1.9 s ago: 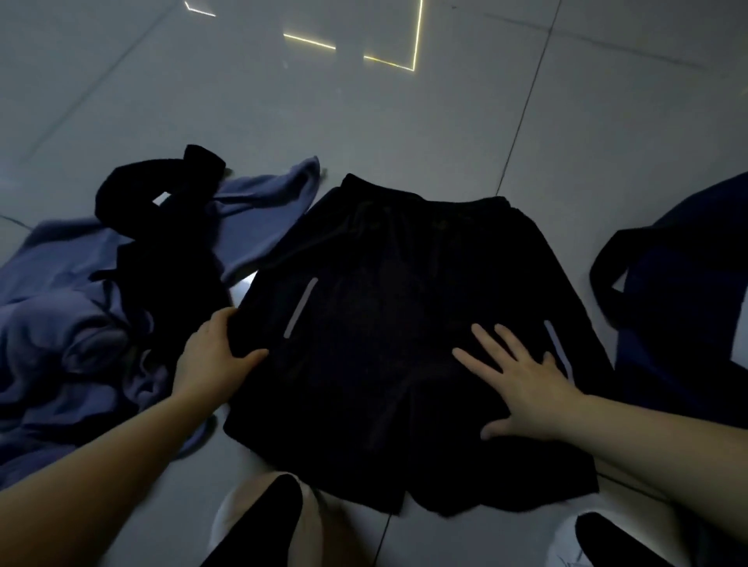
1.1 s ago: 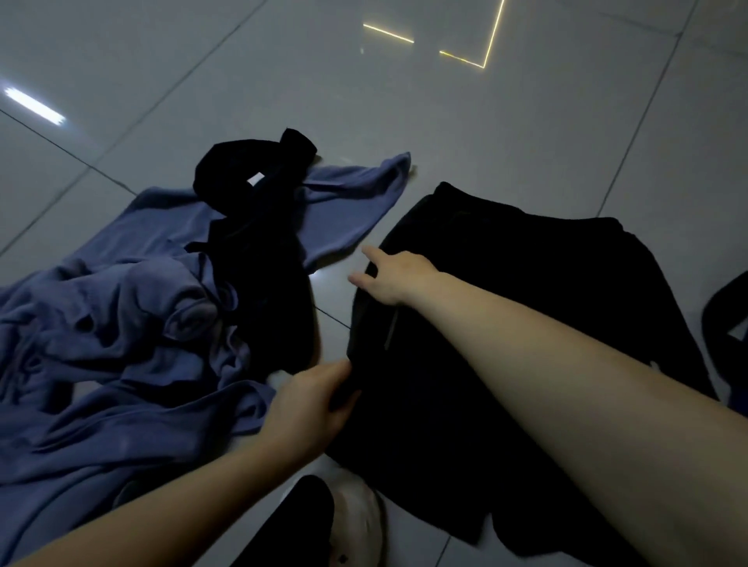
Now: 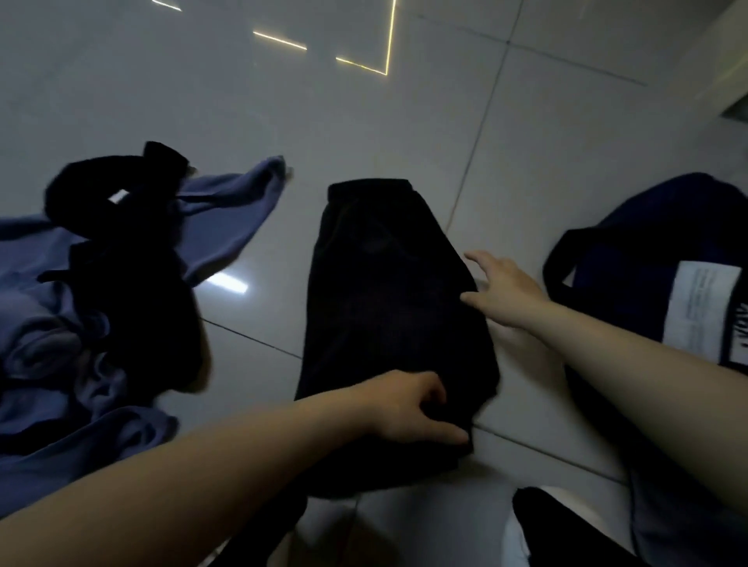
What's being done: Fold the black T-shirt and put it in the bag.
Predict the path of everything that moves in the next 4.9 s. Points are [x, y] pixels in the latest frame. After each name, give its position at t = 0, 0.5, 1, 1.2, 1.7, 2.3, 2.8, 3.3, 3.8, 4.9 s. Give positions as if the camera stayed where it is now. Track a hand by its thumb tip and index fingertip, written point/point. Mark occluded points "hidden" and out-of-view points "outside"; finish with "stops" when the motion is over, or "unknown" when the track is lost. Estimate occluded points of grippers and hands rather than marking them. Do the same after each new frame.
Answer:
black shorts: [392, 333] [395, 338] [395, 326] [395, 317] [403, 370] [396, 362] [412, 359] stops
navy duffel bag: [672, 304] [672, 304] [672, 304] [672, 304] [672, 304] [672, 304] [672, 304] [672, 304] [619, 348] [592, 338]
left hand: [462, 431]/[442, 398] [338, 432]/[351, 393] [299, 451]/[352, 394] [326, 411]/[336, 381] [318, 309]/[317, 327] [374, 359]/[387, 296] [409, 353]/[420, 298] [664, 368]/[680, 325] [624, 335]/[649, 295] [593, 352]/[556, 289]
right hand: [458, 293]/[463, 254] [476, 447]/[441, 396] [465, 431]/[429, 408] [449, 389]/[425, 385] [450, 330]/[442, 304] [420, 363]/[406, 300] [473, 364]/[476, 305] [699, 384]/outside [580, 411]/[567, 349] outside/[735, 271]

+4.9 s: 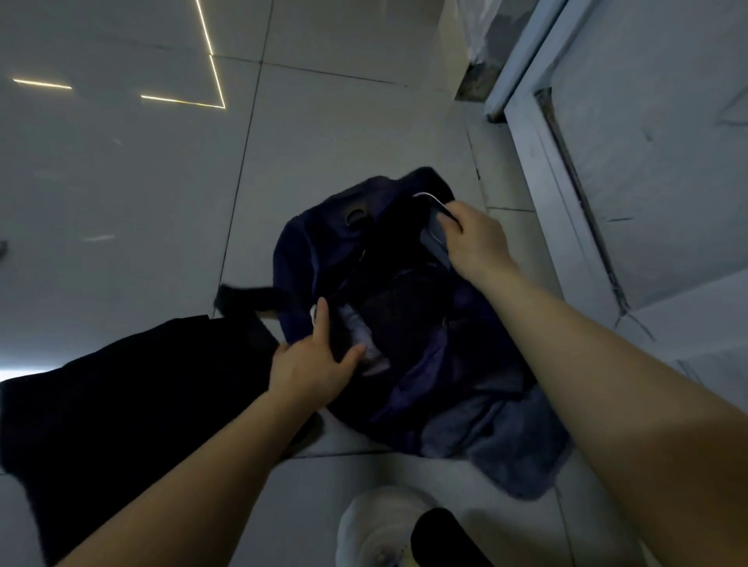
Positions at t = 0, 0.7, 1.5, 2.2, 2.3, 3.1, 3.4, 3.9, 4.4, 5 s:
black shorts: [134, 415] [134, 415] [134, 415] [134, 415] [134, 415] [135, 438] [99, 447] [148, 424] [136, 434] [174, 479]
navy duffel bag: [403, 316] [385, 300] [386, 300] [404, 288] stops
left hand: [363, 339]/[320, 289] [321, 289]/[319, 234] [349, 382]/[302, 335] [355, 446]/[356, 385] [289, 439]/[292, 406] [85, 448]/[39, 413] [50, 442]/[6, 387] [197, 485]/[176, 418] [180, 538]/[191, 486] [143, 403]/[149, 376]
right hand: [445, 212]/[446, 228] [399, 377]/[440, 313] [372, 365]/[417, 298] [359, 371]/[361, 318] [309, 369]/[304, 325] [152, 481]/[122, 406] [101, 422]/[113, 369] [172, 423]/[257, 377] [152, 421]/[187, 388] [171, 458]/[164, 394]

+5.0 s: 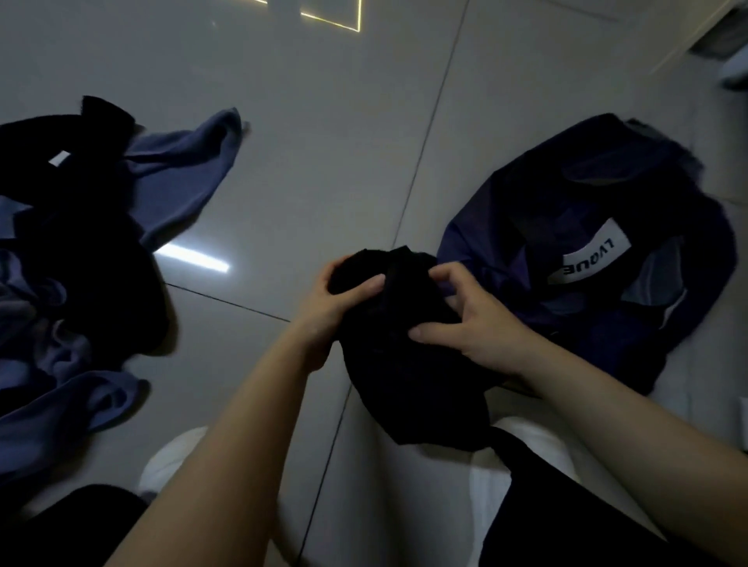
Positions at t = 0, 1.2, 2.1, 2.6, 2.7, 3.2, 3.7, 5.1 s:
black shorts: [407, 348] [668, 316] [621, 270] [601, 272] [599, 271] [604, 278] [568, 315] [567, 297]
navy duffel bag: [590, 251] [551, 265] [542, 297] [521, 296] [522, 295] [515, 294] [572, 301] [556, 283]
left hand: [394, 281]/[368, 264] [554, 287]/[582, 240] [526, 308]/[529, 271] [494, 326]/[497, 288] [500, 326]/[508, 290] [480, 339]/[488, 330] [484, 336]/[512, 334] [516, 318]/[540, 192]
right hand: [407, 332]/[411, 279] [673, 319]/[666, 278] [627, 290]/[619, 235] [624, 298]/[604, 246] [624, 300]/[604, 246] [621, 302]/[606, 249] [573, 331]/[555, 296] [566, 316]/[585, 237]

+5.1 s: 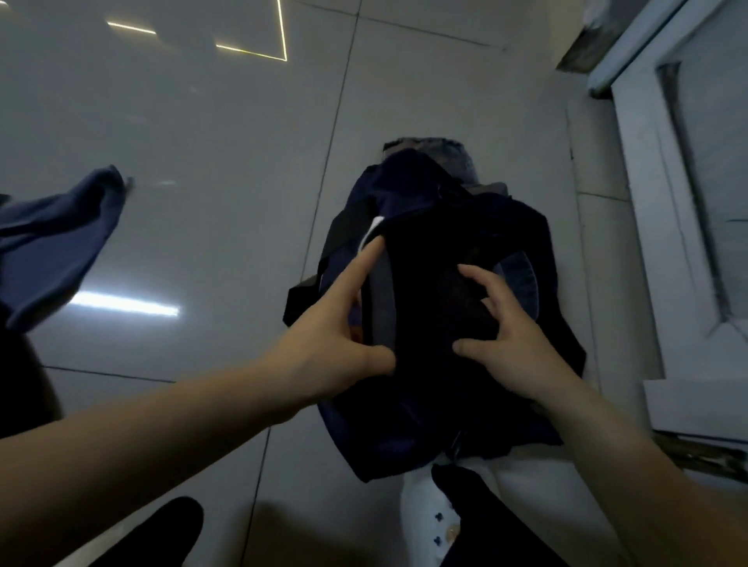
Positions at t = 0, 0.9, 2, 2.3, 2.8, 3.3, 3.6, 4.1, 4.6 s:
black shorts: [450, 321] [445, 318] [514, 326] [514, 326] [516, 312] [521, 317] [515, 316] [502, 315] [516, 318]
navy duffel bag: [438, 310] [440, 321] [481, 312] [485, 311] [481, 317] [485, 316] [479, 315] [466, 309] [479, 318]
left hand: [388, 358]/[384, 234] [412, 335]/[416, 274] [486, 359]/[472, 287] [521, 390]/[474, 296] [510, 374]/[547, 348] [509, 373]/[528, 359] [528, 381]/[559, 363] [505, 391]/[519, 335] [498, 406]/[515, 381]
right hand: [449, 342]/[452, 264] [437, 369]/[449, 286] [626, 361]/[632, 358] [627, 366]/[631, 363] [640, 377]/[638, 364] [641, 382]/[633, 365] [643, 381]/[631, 362] [614, 369]/[602, 351] [623, 372]/[607, 348]

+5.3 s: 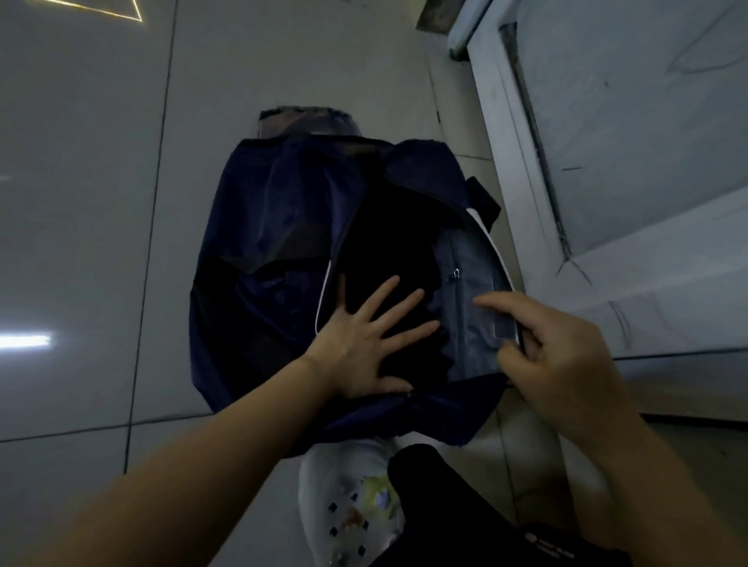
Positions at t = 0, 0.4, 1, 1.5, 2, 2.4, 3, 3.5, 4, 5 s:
black shorts: [392, 286] [397, 284] [401, 306] [411, 312] [411, 312] [411, 312] [258, 281] [272, 276] [232, 291] [260, 266]
navy duffel bag: [351, 290] [363, 289] [372, 298] [366, 304] [330, 276] [318, 291] [287, 284] [291, 281] [273, 286] [250, 284]
left hand: [417, 378]/[433, 315] [423, 364]/[441, 319] [416, 390]/[437, 358] [381, 329]/[365, 282] [148, 223]/[186, 184] [202, 342]/[158, 280] [69, 280]/[60, 247] [116, 318]/[143, 297] [67, 297]/[82, 270] [86, 312]/[111, 307]
right hand: [512, 354]/[474, 312] [530, 327]/[510, 265] [523, 345]/[501, 281] [471, 321]/[516, 241] [392, 297]/[408, 252] [314, 341]/[319, 273] [305, 282]/[282, 258] [248, 297]/[276, 289] [250, 267]/[220, 238] [227, 344]/[223, 305]

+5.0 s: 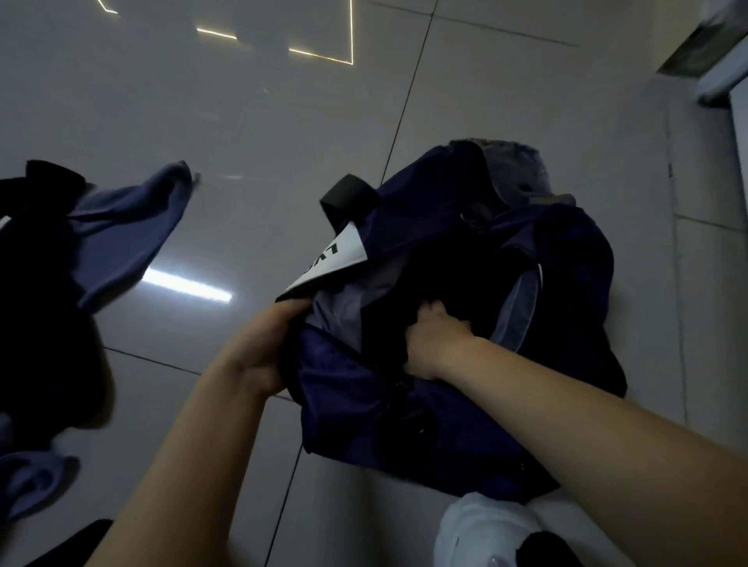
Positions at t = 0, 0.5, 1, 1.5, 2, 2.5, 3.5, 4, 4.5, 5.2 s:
black shorts: [444, 298] [459, 291] [465, 321] [477, 309] [605, 294] hidden hidden hidden hidden hidden
navy duffel bag: [456, 321] [468, 322] [454, 324] [440, 331] [544, 309] [482, 302] [481, 310] [491, 263] stops
black T-shirt with white tag: [41, 304] [41, 304] [41, 304] [41, 304] [41, 304] [41, 304] [41, 304] [41, 304] [41, 304] outside
left hand: [322, 309]/[348, 313] [348, 319]/[374, 326] [357, 332]/[365, 335] [434, 290]/[409, 276] [608, 276]/[562, 243] [510, 257]/[491, 211] [435, 314]/[412, 247] [154, 431]/[180, 378] [36, 437]/[43, 379] [83, 366]/[91, 349]
right hand: [403, 365]/[403, 326] [414, 354]/[408, 317] [505, 336]/[521, 372] [552, 340]/[562, 334] [741, 335]/[740, 321] [589, 399]/[588, 383] [552, 383]/[606, 331] [289, 400]/[287, 386] [151, 413]/[140, 361] [140, 359]/[135, 321]

